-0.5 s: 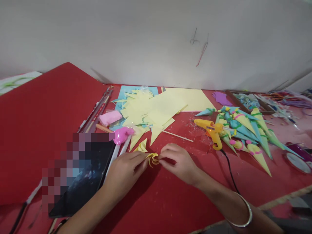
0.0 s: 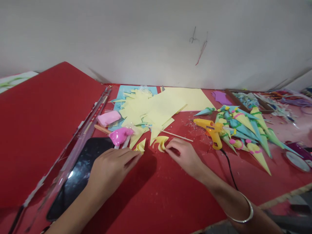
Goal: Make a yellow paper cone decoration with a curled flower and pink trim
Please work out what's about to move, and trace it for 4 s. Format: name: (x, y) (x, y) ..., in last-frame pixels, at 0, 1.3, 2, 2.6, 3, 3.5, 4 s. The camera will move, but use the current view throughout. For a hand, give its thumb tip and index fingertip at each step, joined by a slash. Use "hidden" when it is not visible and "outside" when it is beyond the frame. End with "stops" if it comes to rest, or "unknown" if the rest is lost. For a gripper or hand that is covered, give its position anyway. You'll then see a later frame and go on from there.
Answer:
curled yellow paper petal cluster: (141, 146) (149, 151) (152, 153) (151, 159) (151, 162) (155, 153) (175, 139)
left hand: (138, 157)/(140, 157) (142, 156)/(143, 154) (148, 168)/(153, 163) (147, 166)/(153, 149) (145, 168)/(153, 151) (133, 161)/(142, 150) (146, 157)/(148, 150)
right hand: (167, 149)/(165, 153) (159, 159)/(157, 158) (158, 161)/(156, 164) (158, 160)/(155, 163) (162, 158)/(158, 159) (164, 155)/(160, 157) (181, 141)/(176, 142)

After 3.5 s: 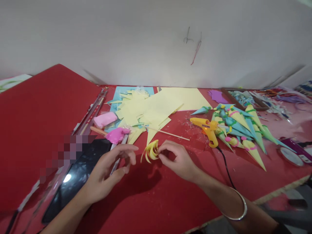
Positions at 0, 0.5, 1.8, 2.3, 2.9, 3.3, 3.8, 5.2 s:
curled yellow paper petal cluster: (155, 144) (155, 144) (145, 152) (144, 155) (145, 156) (145, 157) (145, 156) (141, 154)
curled yellow paper petal cluster: (150, 153) (169, 138) (164, 149) stops
yellow hot glue gun: (206, 127) (206, 127) (206, 127) (205, 127) (190, 134) (180, 140) (179, 140) (177, 139)
left hand: (128, 162)/(138, 151) (142, 157)/(144, 150) (135, 149)/(140, 149) (139, 153)/(144, 156) (137, 154)/(136, 168) (138, 155)/(138, 166) (138, 155)/(141, 163) (134, 153)/(135, 164)
right hand: (160, 155)/(157, 157) (178, 141)/(173, 141) (189, 147)/(200, 157) (208, 140)/(210, 135) (179, 145)/(188, 151) (174, 150)/(180, 155) (178, 150)/(182, 158) (181, 149)/(184, 156)

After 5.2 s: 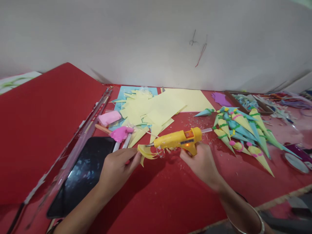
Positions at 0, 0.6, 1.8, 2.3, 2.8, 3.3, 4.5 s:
curled yellow paper petal cluster: (145, 153) (144, 152) (143, 153) (143, 153) (143, 154) (155, 167) (151, 163)
curled yellow paper petal cluster: (166, 150) (166, 150) (166, 150) (166, 150) (166, 150) (166, 150) (165, 166)
yellow hot glue gun: (181, 140) (181, 139) (186, 135) (181, 139) (179, 139) (203, 128) (205, 129)
left hand: (138, 151)/(138, 162) (137, 151)/(135, 163) (135, 150)/(134, 162) (135, 150)/(135, 162) (136, 151)/(135, 161) (147, 160)/(147, 166) (145, 156)/(151, 158)
right hand: (184, 150)/(187, 157) (185, 150)/(188, 156) (184, 146)/(188, 151) (185, 149)/(187, 155) (184, 149)/(184, 152) (206, 136)/(205, 134) (167, 158)/(165, 164)

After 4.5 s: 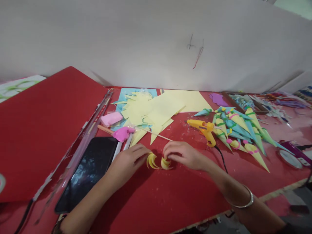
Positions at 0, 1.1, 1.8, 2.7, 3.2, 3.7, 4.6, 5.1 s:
curled yellow paper petal cluster: (152, 161) (155, 165) (157, 164) (157, 169) (159, 169) (158, 172) (159, 169) (159, 168)
curled yellow paper petal cluster: (166, 163) (162, 165) (162, 166) (162, 168) stops
left hand: (147, 155)/(152, 156) (151, 158)/(157, 154) (155, 162)/(157, 162) (156, 164)/(158, 166) (156, 166)/(157, 168) (156, 167)/(156, 170) (157, 167)/(159, 172) (156, 167)/(158, 173)
right hand: (168, 156)/(165, 162) (164, 161)/(163, 163) (164, 161)/(163, 164) (163, 168)/(162, 169) (163, 167)/(163, 169) (162, 169)/(163, 171) stops

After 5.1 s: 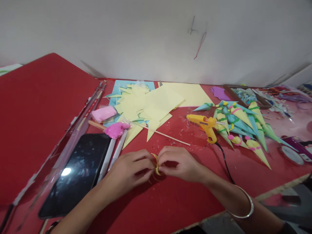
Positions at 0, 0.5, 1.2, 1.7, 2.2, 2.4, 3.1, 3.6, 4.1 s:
curled yellow paper petal cluster: (155, 168) (156, 170) (156, 164) (151, 161) (152, 163) (151, 163) (149, 162) stops
curled yellow paper petal cluster: (158, 169) (159, 171) (159, 165) (158, 162) (156, 162) stops
left hand: (152, 167)/(154, 173) (153, 169)/(156, 175) (152, 162)/(155, 164) (151, 168)/(150, 143) (152, 171)/(157, 145) (152, 169)/(159, 146) (150, 174)/(148, 138) (149, 171)/(149, 140) (148, 170)/(152, 141)
right hand: (159, 169)/(160, 172) (159, 168)/(161, 172) (160, 164)/(160, 165) (162, 175)/(161, 152) (156, 172)/(151, 154) (157, 173)/(152, 156) (157, 174)/(152, 151) (154, 182)/(148, 152) (155, 179)/(152, 160)

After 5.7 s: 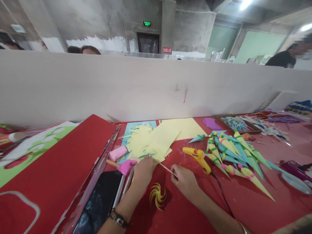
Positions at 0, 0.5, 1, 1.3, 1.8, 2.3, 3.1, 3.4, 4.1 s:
thin wooden stick: (165, 167) (166, 158) (163, 156) (160, 154) (160, 152) (160, 154) (164, 159) (164, 158) (167, 155)
yellow paper triangle: hidden hidden (151, 165) (155, 167) (153, 168) (158, 176) (161, 187) (160, 189) (162, 186)
left hand: (152, 162)/(151, 164) (146, 165)/(149, 166) (143, 172)/(145, 174) (146, 176)/(147, 179) (146, 176)/(147, 180) (150, 179)/(150, 183) (159, 189)/(152, 193) (161, 194)/(154, 192) (155, 186)/(146, 199)
right hand: (175, 174)/(172, 175) (174, 167)/(171, 165) (170, 169)/(168, 162) (163, 175)/(158, 162) (162, 178)/(156, 163) (161, 185)/(162, 186) (159, 205)/(151, 194) (158, 203)/(149, 185) (161, 203)/(153, 183)

